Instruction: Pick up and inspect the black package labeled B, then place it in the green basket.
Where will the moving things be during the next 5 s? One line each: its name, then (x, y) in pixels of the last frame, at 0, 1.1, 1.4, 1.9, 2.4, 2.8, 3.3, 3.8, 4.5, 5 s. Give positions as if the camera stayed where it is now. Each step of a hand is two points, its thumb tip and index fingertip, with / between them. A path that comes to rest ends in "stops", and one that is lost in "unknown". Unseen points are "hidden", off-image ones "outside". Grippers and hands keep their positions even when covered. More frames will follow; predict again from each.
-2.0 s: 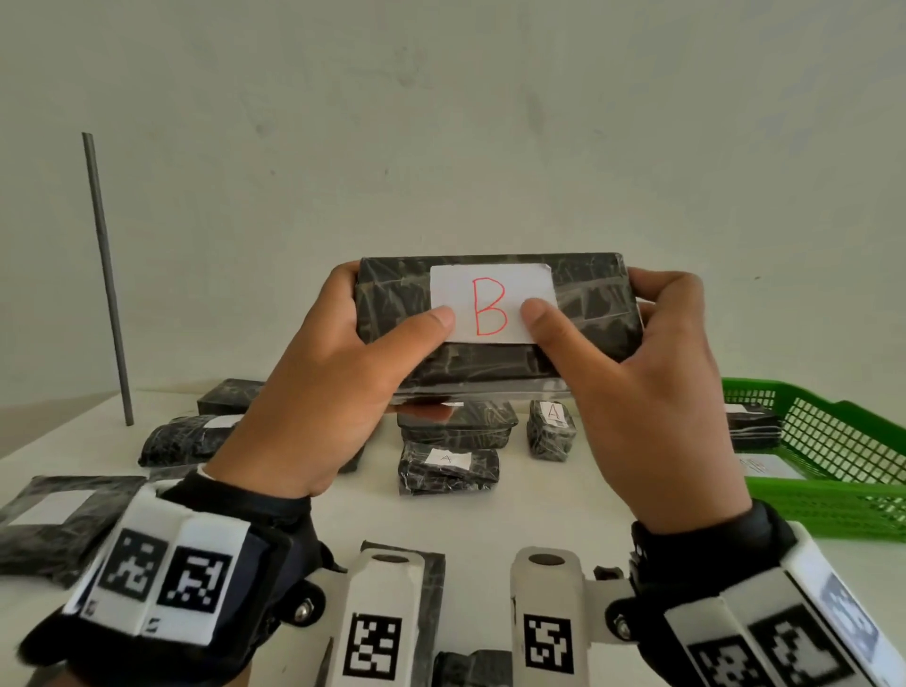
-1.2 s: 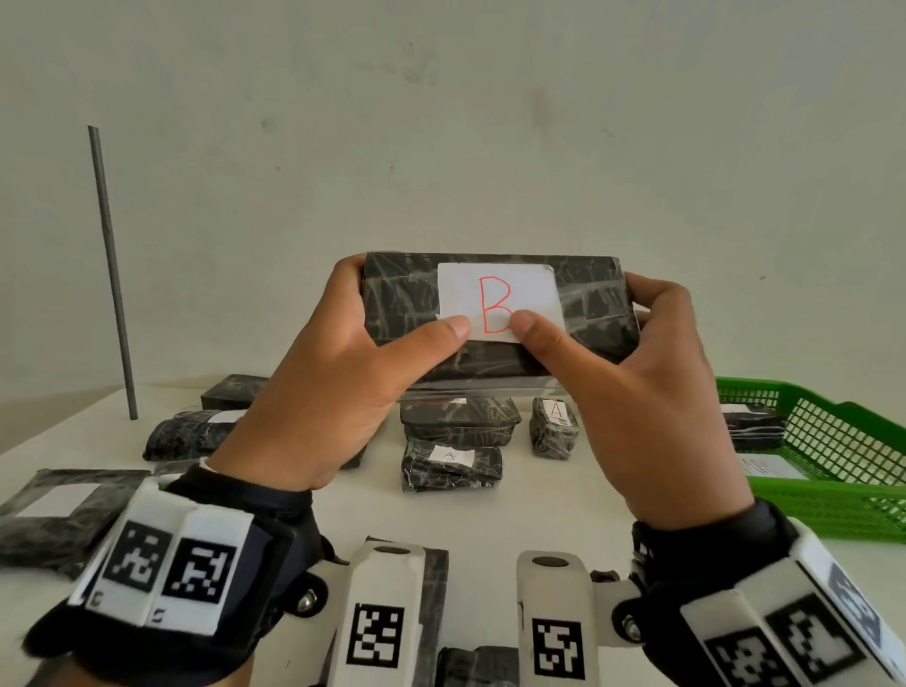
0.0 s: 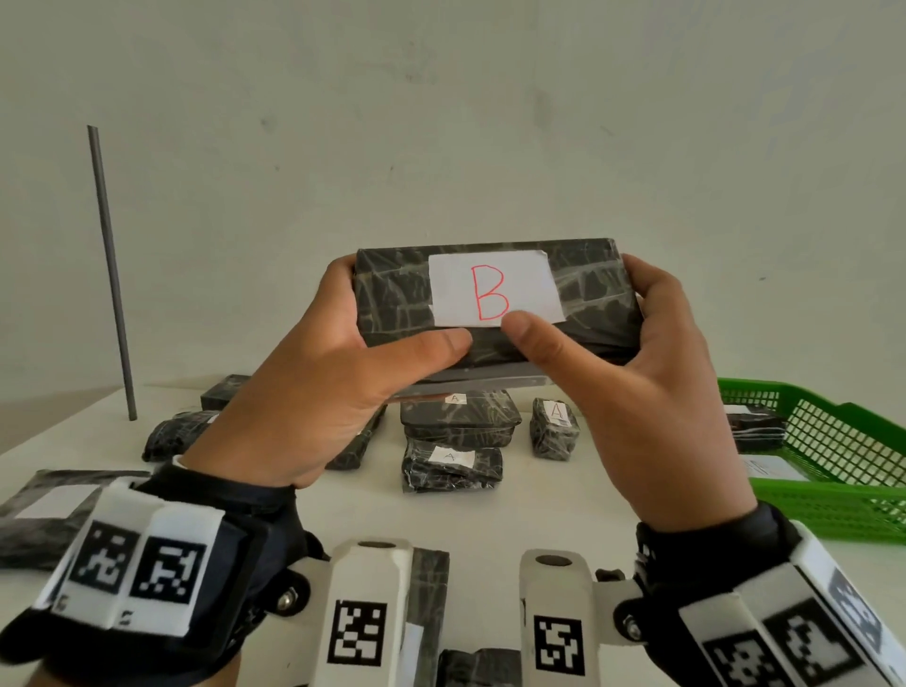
black rectangular package labeled B: (493, 312) (496, 309) (486, 320) (516, 335) (504, 332) (497, 333) (496, 329) (505, 337) (496, 329) (502, 326)
left hand: (457, 345)/(420, 266) (462, 352)/(425, 265) (462, 377)/(415, 267) (463, 335)/(446, 264) (455, 330)/(427, 293) (462, 327)/(427, 295) (453, 315)/(428, 290) (464, 313)/(431, 302) (453, 294)/(421, 298) (443, 303)/(432, 304)
right hand: (512, 321)/(588, 254) (544, 318)/(583, 254) (515, 357)/(573, 270) (556, 320)/(584, 287) (531, 334)/(588, 297) (509, 364)/(578, 298) (524, 330)/(581, 297) (546, 305)/(587, 305) (622, 313)/(596, 311) (591, 290)/(590, 285)

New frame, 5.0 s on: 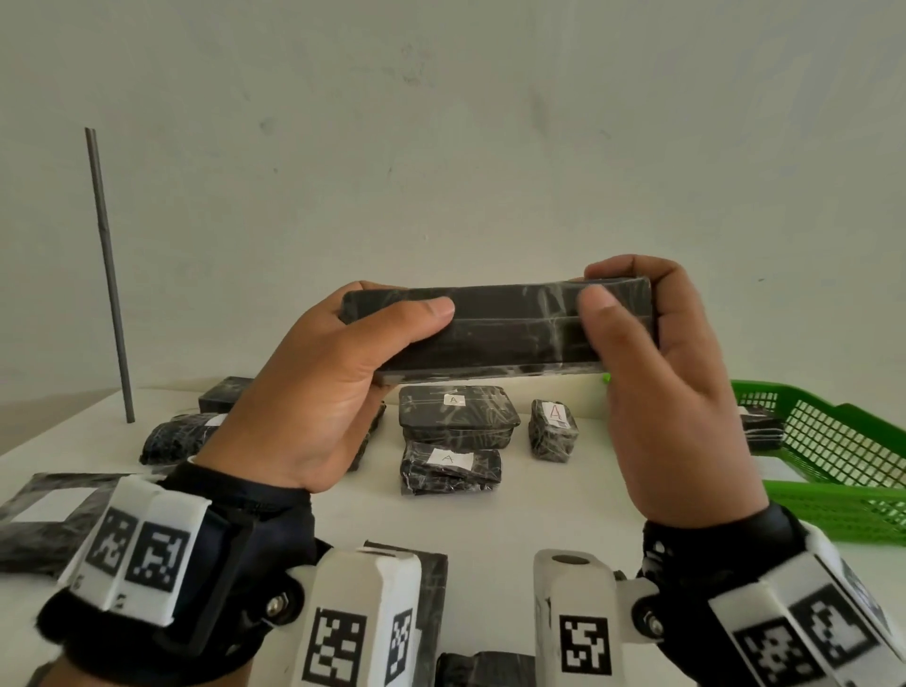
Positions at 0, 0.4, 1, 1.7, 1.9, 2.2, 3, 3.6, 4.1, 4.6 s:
black rectangular package labeled B: (500, 329) (494, 330) (503, 338) (499, 346) (505, 347) stops
left hand: (440, 305)/(429, 306) (456, 319)/(428, 301) (421, 296)/(443, 306) (389, 274)/(439, 304) (409, 279)/(443, 310) (415, 239)/(459, 318) (451, 312)/(432, 265) (452, 282)/(439, 301) (492, 306)/(437, 296) (471, 295)/(434, 293)
right hand: (588, 293)/(587, 287) (515, 342)/(581, 295) (597, 292)/(599, 317) (615, 272)/(572, 308) (616, 264)/(576, 310) (583, 289)/(593, 301) (563, 290)/(561, 322) (571, 282)/(581, 329) (583, 277)/(575, 335) (526, 305)/(567, 332)

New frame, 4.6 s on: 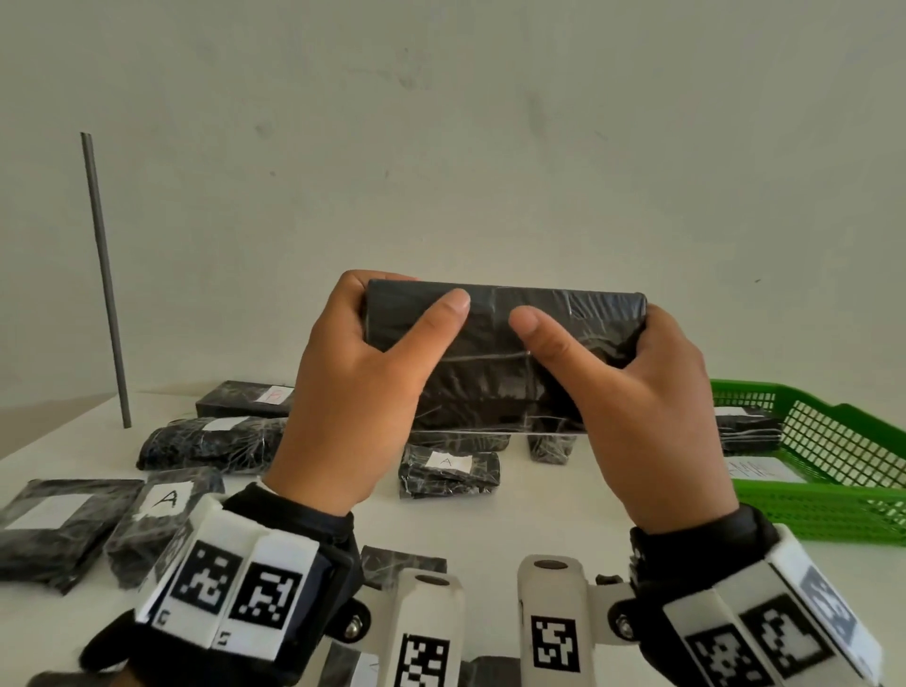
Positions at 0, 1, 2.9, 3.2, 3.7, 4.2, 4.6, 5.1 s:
black rectangular package labeled B: (503, 356) (495, 332) (489, 318) (508, 347) (500, 334) (488, 336) (489, 338) (491, 343)
left hand: (467, 300)/(431, 297) (454, 319)/(407, 268) (412, 300)/(405, 262) (462, 344)/(452, 329) (458, 317)/(393, 256) (442, 325)/(406, 290) (441, 319)/(411, 295) (400, 299)/(422, 305)
right hand: (522, 309)/(564, 335) (594, 303)/(568, 301) (606, 297)/(581, 276) (589, 305)/(598, 278) (552, 325)/(583, 266) (514, 332)/(569, 298) (518, 345)/(574, 297) (561, 310)/(572, 314)

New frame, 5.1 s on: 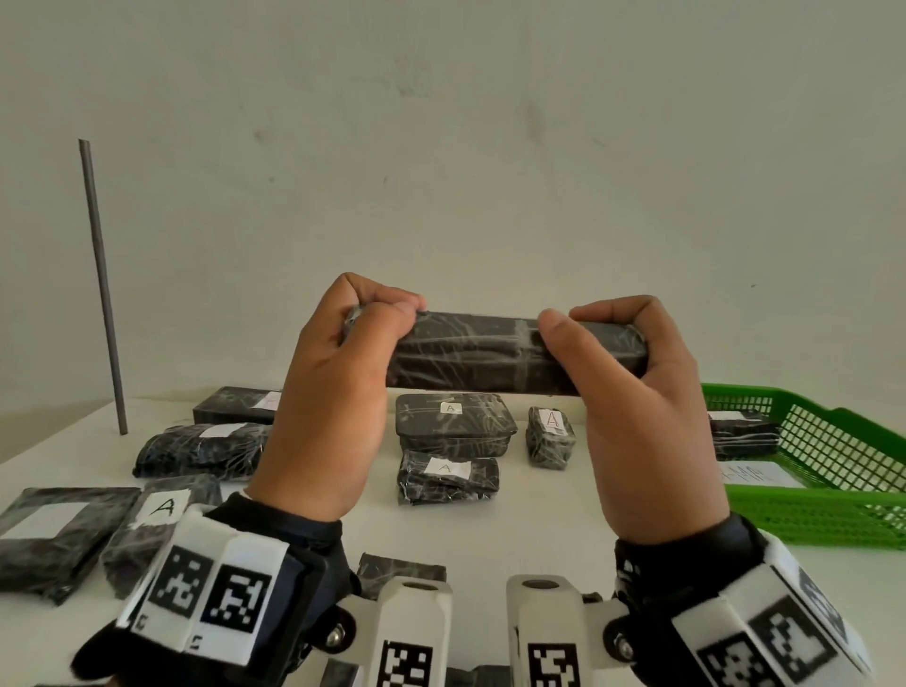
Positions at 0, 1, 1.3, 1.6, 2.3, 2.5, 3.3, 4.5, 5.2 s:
black rectangular package labeled B: (491, 351) (498, 353) (491, 347) (496, 349) (494, 355) (498, 357) (485, 385) (501, 388) (491, 397)
left hand: (401, 308)/(422, 313) (453, 315)/(434, 314) (437, 336)/(415, 312) (446, 350)/(420, 314) (370, 291)/(416, 316) (385, 289)/(418, 322) (450, 306)/(474, 351) (457, 318)/(466, 359) (475, 328)/(470, 363)
right hand: (561, 318)/(572, 322) (540, 316)/(568, 320) (511, 359)/(571, 304) (519, 357)/(576, 313) (629, 300)/(562, 341) (624, 304)/(566, 342) (476, 351)/(483, 324) (555, 316)/(524, 371) (519, 333)/(520, 370)

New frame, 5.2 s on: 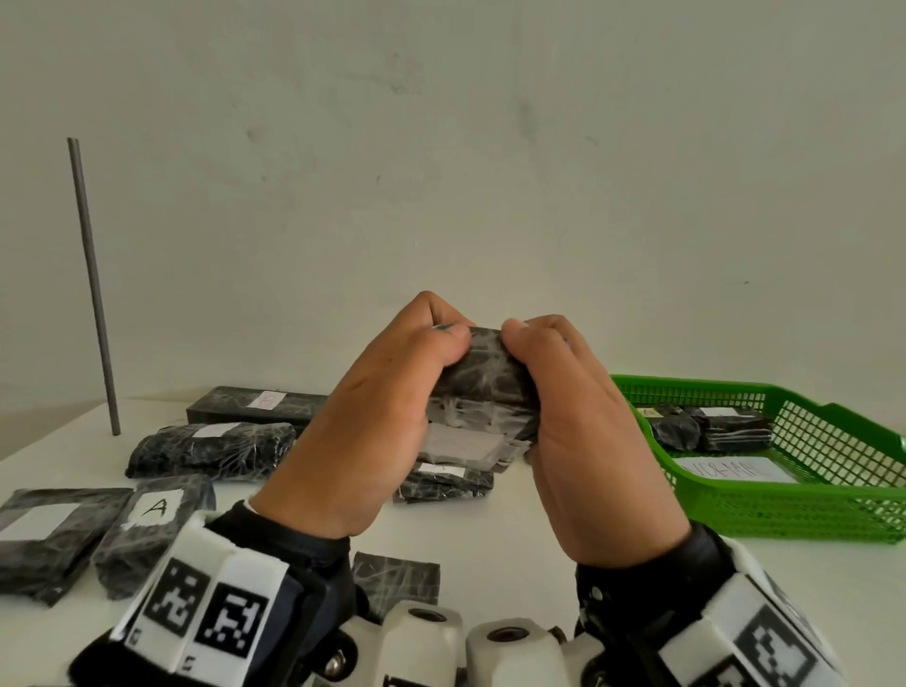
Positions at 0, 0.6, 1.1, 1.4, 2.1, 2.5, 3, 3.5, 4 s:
black rectangular package labeled B: (481, 395) (423, 376) (514, 375) (494, 369) (472, 383) (473, 382) (457, 383) (470, 384) (499, 401)
left hand: (465, 326)/(460, 361) (318, 277)/(383, 303) (533, 466)/(527, 330) (503, 359)/(492, 325) (446, 313)/(468, 346) (448, 317)/(432, 357) (435, 315)/(421, 357) (467, 346)/(477, 370) (464, 393)/(452, 330)
right hand: (508, 330)/(510, 368) (468, 428)/(478, 381) (560, 338)/(535, 331) (533, 318)/(500, 320) (501, 329)/(468, 355) (519, 340)/(471, 355) (461, 349)/(469, 373) (503, 424)/(478, 353) (519, 457)/(526, 351)

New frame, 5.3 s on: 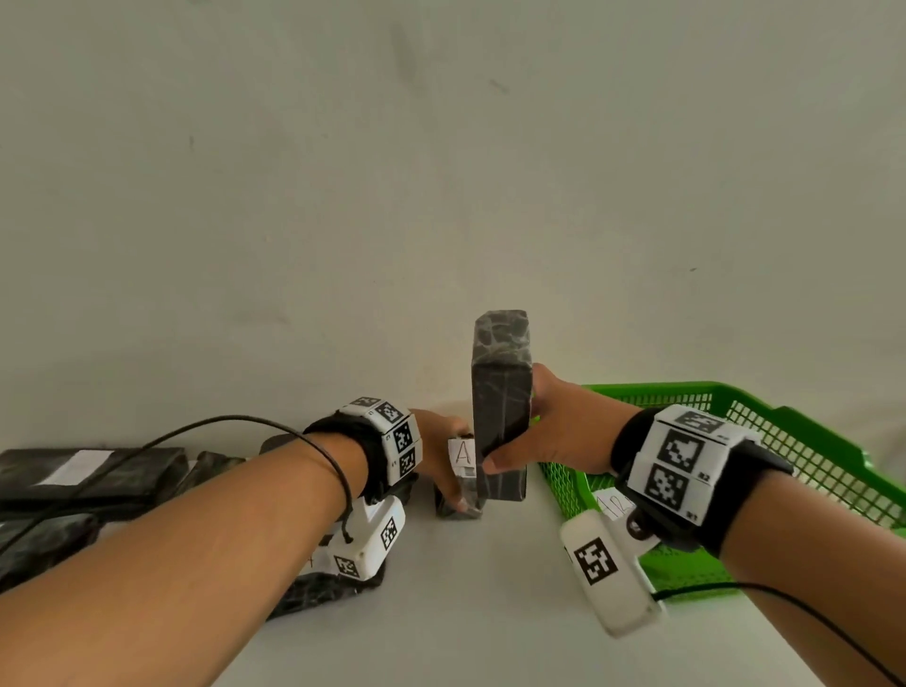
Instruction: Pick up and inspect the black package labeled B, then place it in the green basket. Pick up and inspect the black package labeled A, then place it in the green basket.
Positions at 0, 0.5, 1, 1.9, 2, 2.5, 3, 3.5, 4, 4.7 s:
black rectangular package labeled B: (501, 404) (448, 416) (434, 468) (468, 508) stops
small black package with red A and barcode label: (459, 476) (390, 533) (365, 542) (361, 408) (327, 425) hidden hidden hidden hidden hidden
left hand: (464, 509)/(467, 454) (370, 586)/(383, 489) (332, 596)/(369, 496) (357, 562)/(366, 274) (328, 585)/(350, 297) unknown
right hand: (477, 475)/(505, 396) (455, 479)/(477, 404) (473, 486)/(461, 434) (396, 365)/(406, 310) (377, 399)/(403, 281) unknown

